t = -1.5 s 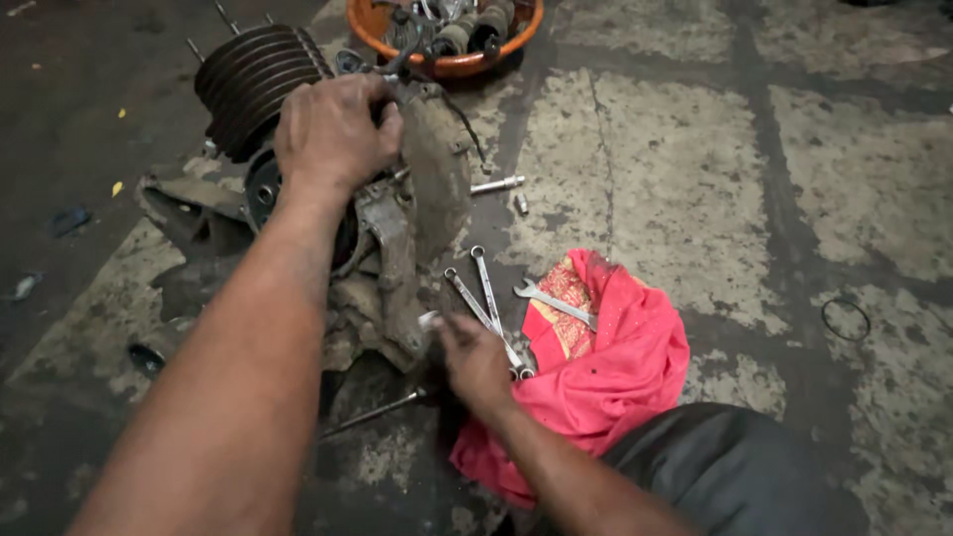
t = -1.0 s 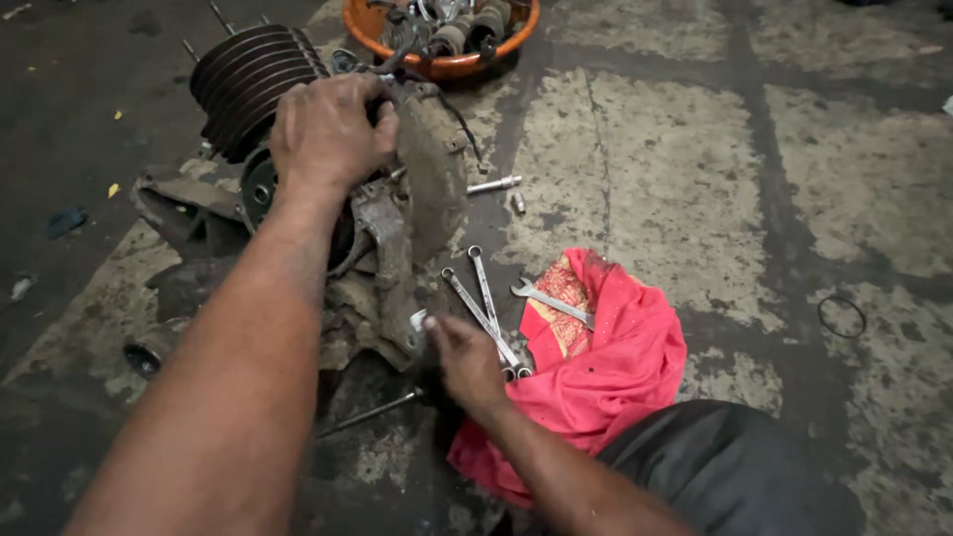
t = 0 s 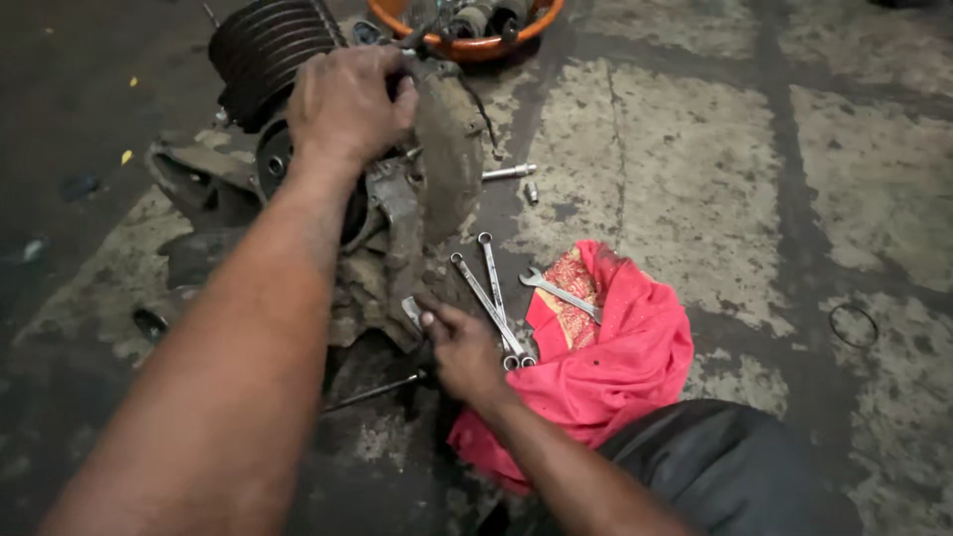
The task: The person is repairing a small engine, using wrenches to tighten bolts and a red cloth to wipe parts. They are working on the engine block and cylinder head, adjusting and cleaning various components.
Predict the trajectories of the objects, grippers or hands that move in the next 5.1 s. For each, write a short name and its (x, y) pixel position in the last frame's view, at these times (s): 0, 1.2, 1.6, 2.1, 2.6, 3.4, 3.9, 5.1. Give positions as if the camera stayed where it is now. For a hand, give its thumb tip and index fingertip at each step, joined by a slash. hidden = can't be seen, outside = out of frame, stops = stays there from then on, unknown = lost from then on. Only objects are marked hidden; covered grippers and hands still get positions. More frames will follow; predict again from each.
flat metal scraper blade: (414, 311) hidden hidden hidden (440, 276) (447, 268) (407, 295) hidden
right hand: (439, 314)/(433, 307) (418, 331)/(432, 321) (428, 288)/(440, 289) (420, 320)/(431, 312) (453, 280)/(448, 268) (449, 273)/(456, 267) (430, 287)/(438, 271) (441, 270)/(445, 258)

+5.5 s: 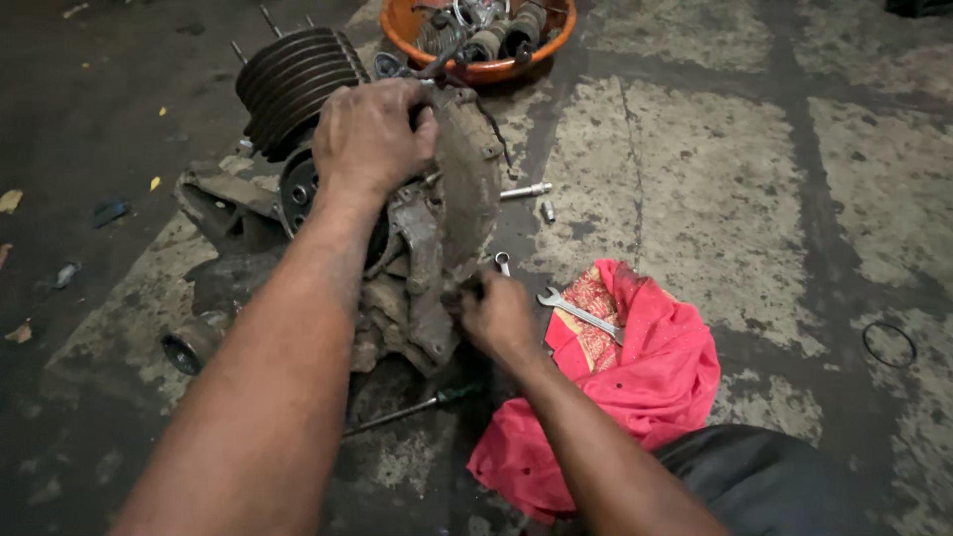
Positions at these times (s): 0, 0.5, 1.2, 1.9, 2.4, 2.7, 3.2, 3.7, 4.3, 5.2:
right hand: (461, 288)/(466, 276) (455, 293)/(464, 285) (465, 296)/(469, 290) (446, 293)/(453, 284) (448, 303)/(452, 295) (443, 307)/(460, 292) (440, 312)/(454, 298) (471, 254)/(495, 236) (478, 228)/(501, 217) (470, 241)/(493, 218)

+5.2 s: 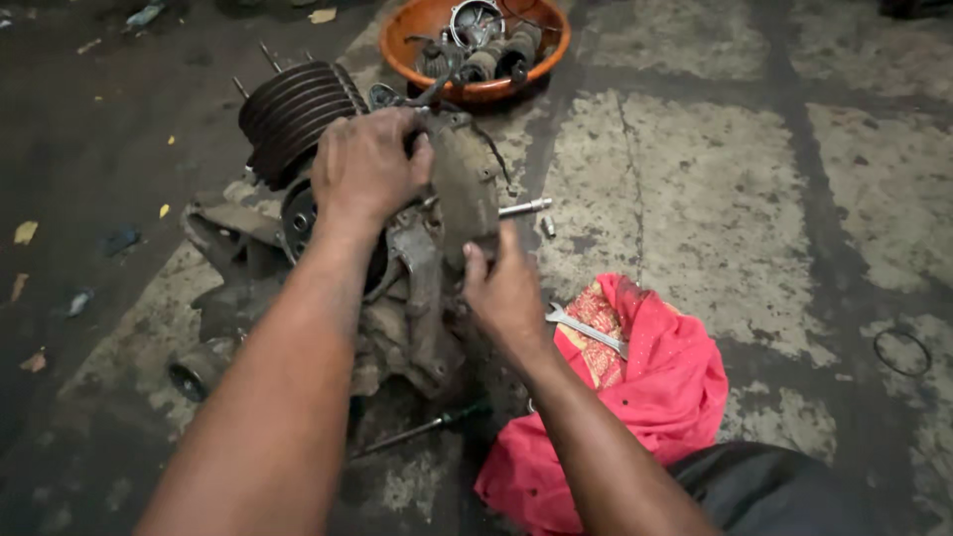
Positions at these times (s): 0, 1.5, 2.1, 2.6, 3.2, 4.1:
flat metal scraper blade: hidden (474, 268) (439, 252) (362, 234) (434, 277) (439, 280)
left hand: (424, 143)/(415, 127) (424, 143)/(415, 128) (414, 127)/(400, 113) (337, 72)/(316, 51) (429, 150)/(415, 127) (429, 144)/(417, 128)
right hand: (468, 262)/(491, 238) (474, 264)/(475, 259) (445, 263)/(444, 255) (381, 231)/(383, 225) (447, 293)/(459, 269) (458, 273)/(453, 267)

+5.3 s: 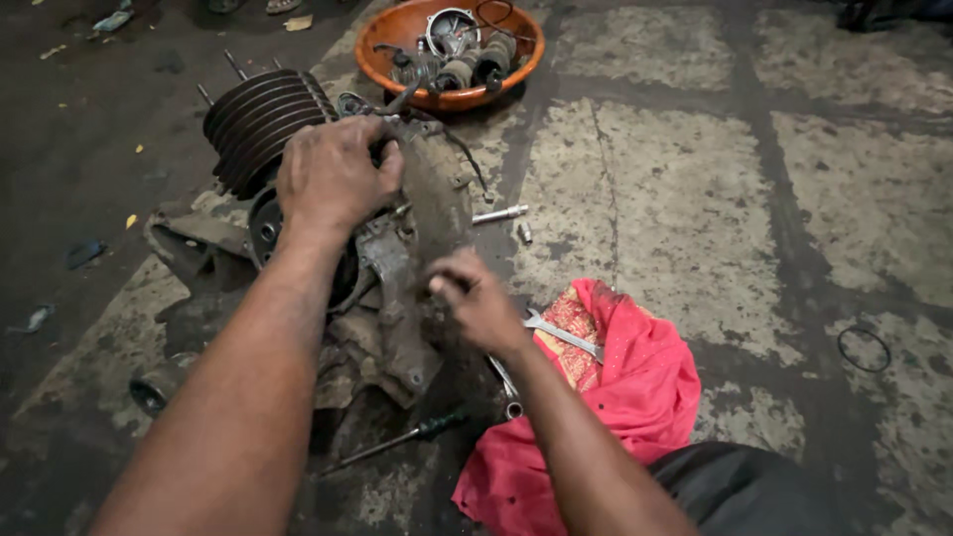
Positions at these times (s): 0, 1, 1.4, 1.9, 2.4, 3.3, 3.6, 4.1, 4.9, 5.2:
flat metal scraper blade: (417, 284) hidden hidden hidden hidden hidden hidden (426, 286) (377, 324) (374, 338)
left hand: (394, 147)/(384, 133) (393, 149)/(384, 134) (395, 150)/(385, 136) (392, 150)/(385, 135) (390, 149)/(383, 137) (387, 150)/(378, 136) (390, 148)/(381, 132) (389, 148)/(382, 133) (312, 354)/(321, 324) (298, 343)/(297, 335)
right hand: (435, 281)/(434, 272) (420, 342)/(416, 321) (419, 356)/(416, 344) (419, 374)/(414, 361) (432, 380)/(419, 360) (392, 351)/(381, 332) (403, 339)/(400, 305) (448, 290)/(447, 263) (391, 345)/(389, 300) (390, 363)/(385, 342)

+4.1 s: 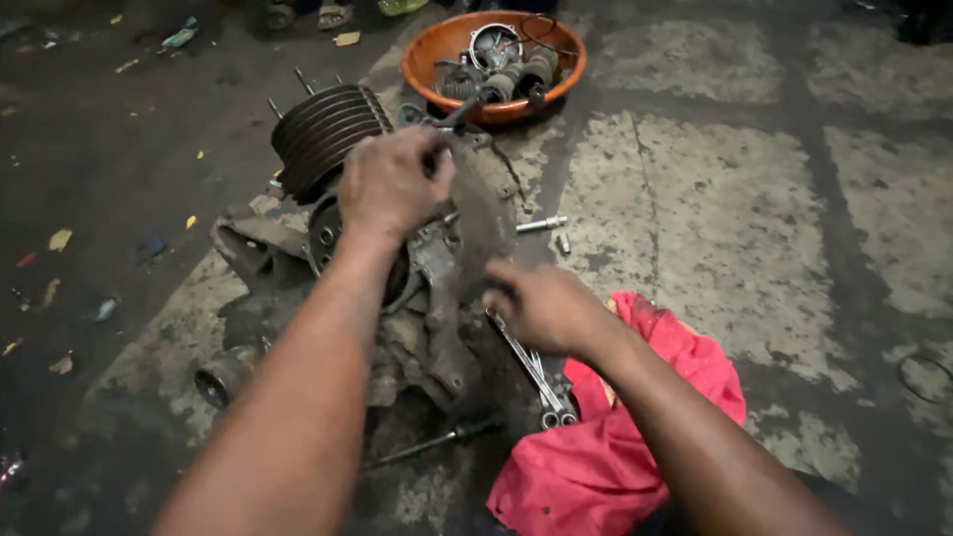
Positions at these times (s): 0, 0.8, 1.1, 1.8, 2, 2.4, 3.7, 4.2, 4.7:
flat metal scraper blade: (474, 290) (429, 325) (424, 338) (338, 287) (357, 285) (355, 290) (348, 294) (355, 296) (358, 292)
red cloth: (625, 424) (625, 424) (625, 424) (568, 354) (538, 387) (587, 412) (567, 430) (537, 402) (638, 444)
left hand: (447, 156)/(441, 141) (368, 349)/(376, 322) (354, 339)/(352, 331) (314, 307)/(304, 299) (333, 303)/(326, 293) (333, 308)/(322, 301) (329, 314)/(317, 306) (336, 312)/(322, 308) (345, 316)/(336, 303)
right hand: (495, 295)/(495, 269) (442, 346)/(441, 302) (439, 363)/(434, 343) (552, 282)/(541, 262) (429, 339)/(474, 283) (539, 356)/(536, 338) (508, 414)/(516, 395) (441, 388)/(463, 359) (596, 420)/(591, 396)

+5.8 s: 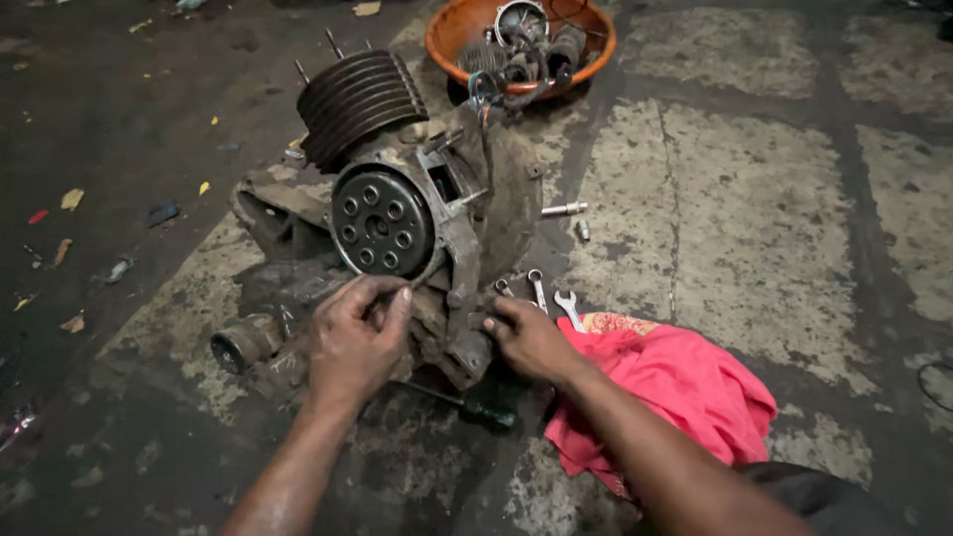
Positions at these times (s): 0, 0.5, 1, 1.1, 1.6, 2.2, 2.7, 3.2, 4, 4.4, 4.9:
flat metal scraper blade: (476, 317) (472, 317) (479, 314) (470, 320) (467, 321) (472, 316) (472, 322) (468, 304) (483, 283) (471, 293) (489, 285)
right hand: (482, 325)/(485, 316) (477, 326)/(479, 318) (486, 316)/(490, 309) (484, 324)/(489, 314) (483, 330)/(490, 325) (484, 324)/(485, 316) (477, 324)/(484, 311) (481, 308)/(484, 301) (490, 286)/(494, 276) (478, 292)/(483, 286) (494, 286)/(500, 273)

